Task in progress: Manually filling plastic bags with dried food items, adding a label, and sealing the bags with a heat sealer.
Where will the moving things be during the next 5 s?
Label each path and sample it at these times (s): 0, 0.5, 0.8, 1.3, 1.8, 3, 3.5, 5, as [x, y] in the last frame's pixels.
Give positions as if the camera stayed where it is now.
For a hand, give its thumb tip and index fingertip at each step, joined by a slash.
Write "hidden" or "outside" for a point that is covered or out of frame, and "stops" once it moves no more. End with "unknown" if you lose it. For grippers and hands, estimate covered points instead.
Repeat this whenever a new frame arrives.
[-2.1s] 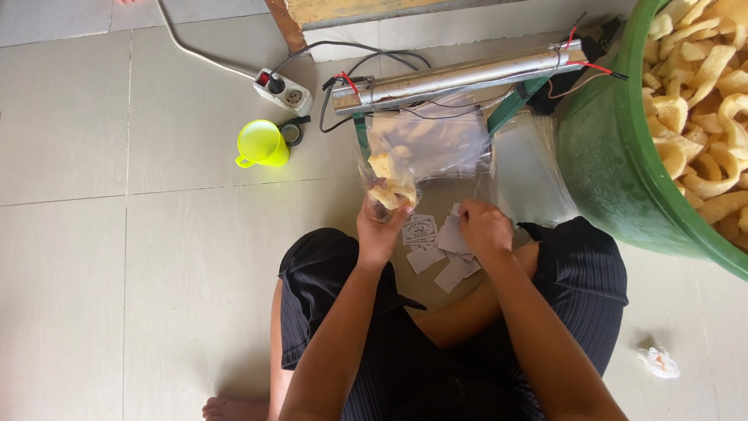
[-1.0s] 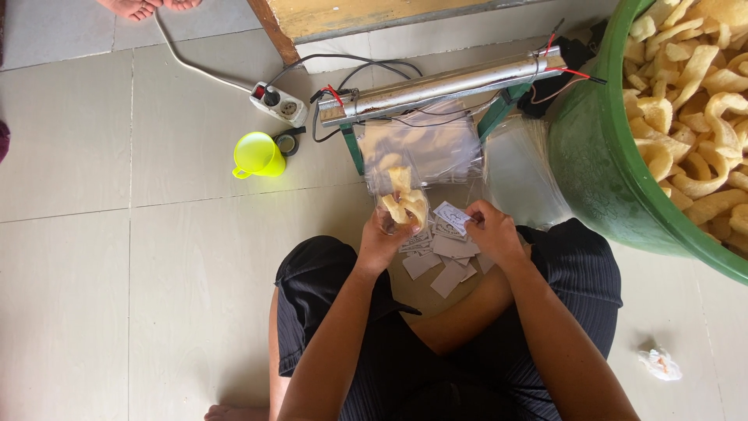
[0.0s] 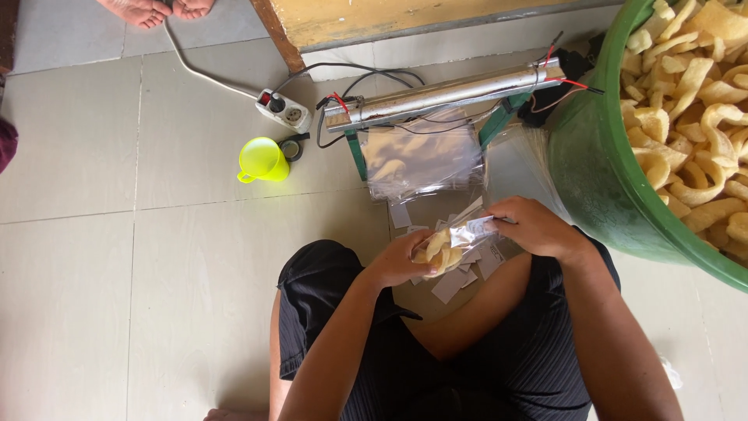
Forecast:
clear plastic bag of crackers: [446, 244] [445, 249] [445, 248] [450, 233] [451, 221] [473, 270] [476, 281] [454, 299]
white printed paper label: [471, 232] [464, 240] [460, 242] [454, 231] [454, 217] [471, 285] hidden hidden
left hand: [435, 271]/[434, 234] [434, 266]/[432, 223] [435, 266]/[432, 222] [433, 258]/[430, 217] [416, 231]/[424, 217] [454, 267]/[456, 257] [439, 296]/[427, 302] [432, 312]/[429, 296]
right hand: [495, 223]/[486, 223] [475, 236]/[480, 239] [467, 241]/[470, 237] [504, 187]/[485, 187] [504, 198]/[502, 193] [501, 271]/[509, 259] [536, 279]/[542, 283] [486, 310]/[482, 301]

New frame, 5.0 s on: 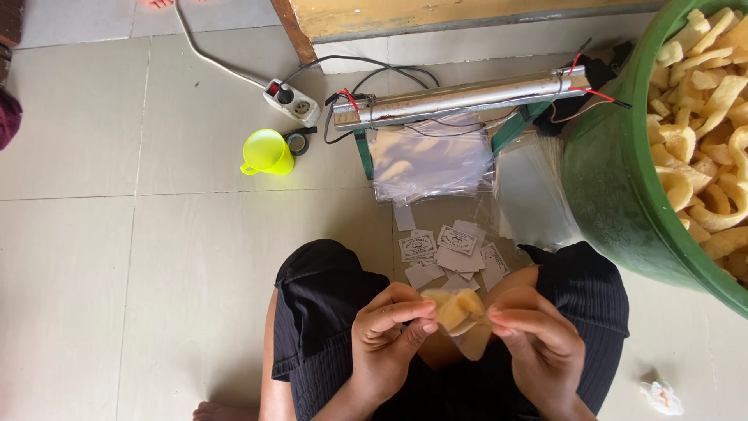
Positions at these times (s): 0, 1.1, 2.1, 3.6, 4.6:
clear plastic bag of crackers: [460, 313] [454, 278] [454, 300] [424, 184] [422, 183]
left hand: [437, 326]/[436, 310] [428, 295]/[421, 270] [414, 302]/[441, 294] [380, 144]/[381, 145] [381, 141]/[381, 143]
right hand: [493, 327]/[490, 317] [498, 294]/[494, 285] [505, 286]/[497, 290] [465, 129]/[465, 134] [467, 124]/[465, 129]

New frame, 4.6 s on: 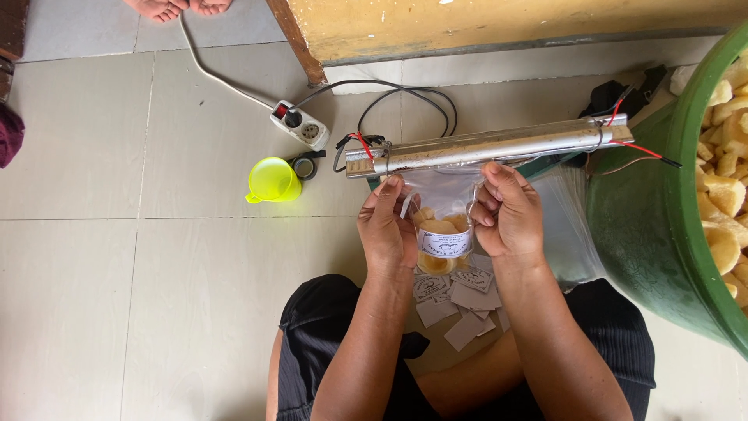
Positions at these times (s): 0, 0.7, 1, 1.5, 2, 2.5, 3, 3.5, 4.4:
clear plastic bag of crackers: [441, 228] [438, 226] [423, 268] [462, 335] [454, 307] [441, 304] [444, 278] [452, 297] [475, 285]
white printed paper label: [444, 243] [445, 255] [447, 274] [452, 307] [456, 337] [447, 334] [453, 281] [460, 300] hidden
left hand: [395, 180]/[396, 180] [386, 192]/[389, 191] [443, 255]/[443, 264] [448, 324]/[440, 327] [399, 275]/[411, 260] [443, 298]/[439, 270] [394, 272]/[404, 262] [394, 267]/[408, 252] [436, 300]/[461, 301]
right hand: [493, 165]/[491, 170] [482, 173]/[480, 178] [451, 262]/[446, 253] [516, 332]/[523, 332] [452, 331]/[470, 282] [478, 314]/[461, 291] [535, 279]/[475, 256] [507, 282]/[479, 286] [538, 266]/[522, 252]

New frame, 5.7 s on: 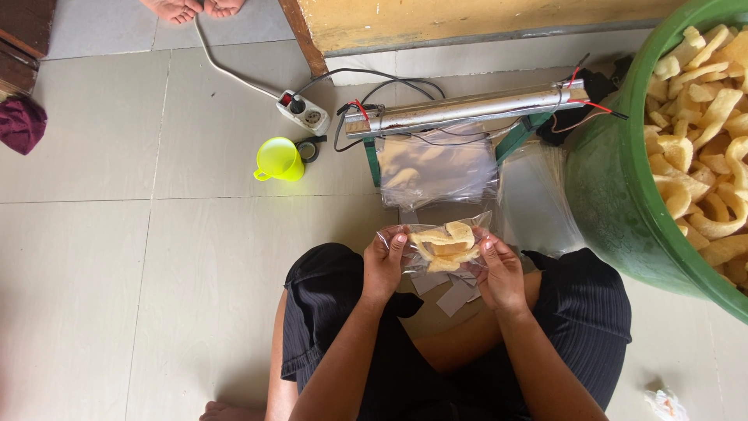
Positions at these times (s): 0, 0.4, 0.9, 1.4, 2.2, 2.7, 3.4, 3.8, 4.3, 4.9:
clear plastic bag of crackers: [442, 246] [442, 246] [442, 246] [458, 248] [452, 251] [449, 246] [441, 243] [444, 247] [444, 247] [677, 183]
white printed paper label: hidden hidden hidden hidden [459, 239] [458, 245] [439, 245] [425, 251] [431, 249] [649, 181]
left hand: [402, 233]/[407, 232] [402, 233]/[407, 232] [403, 234]/[408, 232] [443, 267]/[436, 244] [406, 235]/[407, 229] [417, 246]/[413, 220] [417, 248]/[411, 229] [423, 258]/[410, 224] [414, 235]/[419, 250] [380, 224]/[397, 219]
right hand: [489, 241]/[479, 229] [488, 241]/[479, 229] [488, 241]/[478, 229] [506, 234]/[490, 220] [505, 243]/[494, 225] [486, 240]/[493, 220] [474, 248]/[473, 233] [471, 246]/[475, 238] [483, 240]/[480, 237] outside

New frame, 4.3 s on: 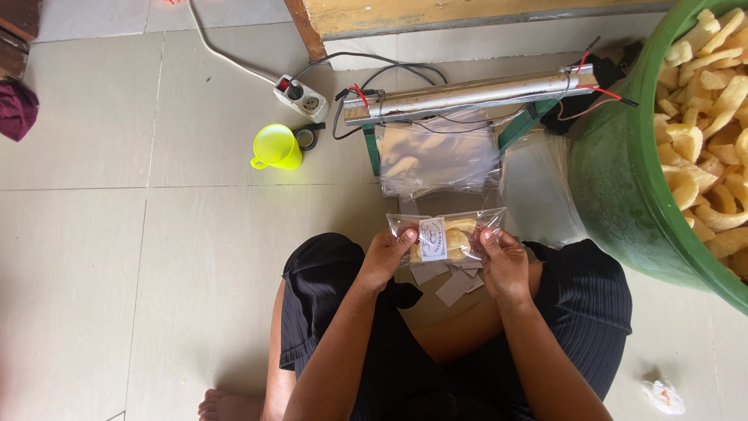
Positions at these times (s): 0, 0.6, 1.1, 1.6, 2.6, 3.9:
clear plastic bag of crackers: [446, 237] [688, 174] hidden hidden hidden hidden
white printed paper label: [432, 239] [659, 172] hidden hidden hidden hidden
empty clear plastic bag: hidden hidden hidden hidden [468, 231] [469, 252]
left hand: [416, 225]/[420, 240] [381, 213]/[398, 208] [405, 217]/[409, 213] [449, 195]/[454, 189] [459, 221]/[458, 229] [465, 253]/[479, 236]
right hand: [486, 230]/[483, 228] outside [553, 218]/[559, 204] [441, 263]/[436, 245] [476, 232]/[503, 189] [470, 254]/[469, 258]

